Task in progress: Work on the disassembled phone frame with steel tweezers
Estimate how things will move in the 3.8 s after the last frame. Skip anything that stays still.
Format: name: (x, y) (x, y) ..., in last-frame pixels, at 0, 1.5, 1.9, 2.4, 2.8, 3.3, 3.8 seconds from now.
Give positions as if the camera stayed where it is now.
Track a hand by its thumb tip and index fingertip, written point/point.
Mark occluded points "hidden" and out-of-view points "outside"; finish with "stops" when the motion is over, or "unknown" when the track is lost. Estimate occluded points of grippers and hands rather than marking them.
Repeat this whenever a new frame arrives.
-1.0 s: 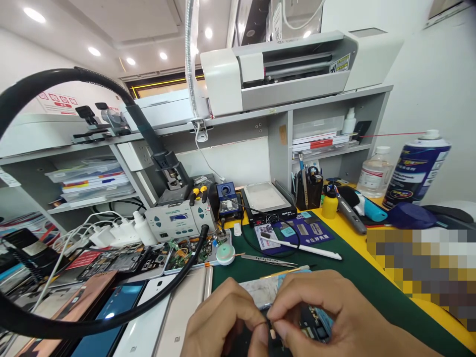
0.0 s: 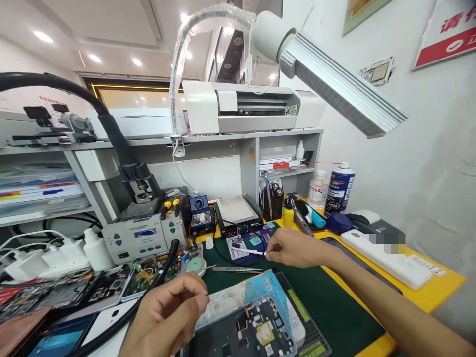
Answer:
steel tweezers: (237, 269) (224, 280) (224, 266) (233, 251) stops
left hand: (208, 289)/(202, 307) (180, 350)/outside (181, 338)/(199, 343) (202, 289)/(212, 307) (202, 293)/(211, 312) (201, 294)/(211, 312) (205, 295)/(213, 315)
right hand: (267, 262)/(265, 255) (206, 317)/(197, 308) (211, 298)/(209, 288) (214, 277)/(217, 271) (216, 274)/(218, 269) (217, 285)/(220, 271) (215, 277)/(218, 270)

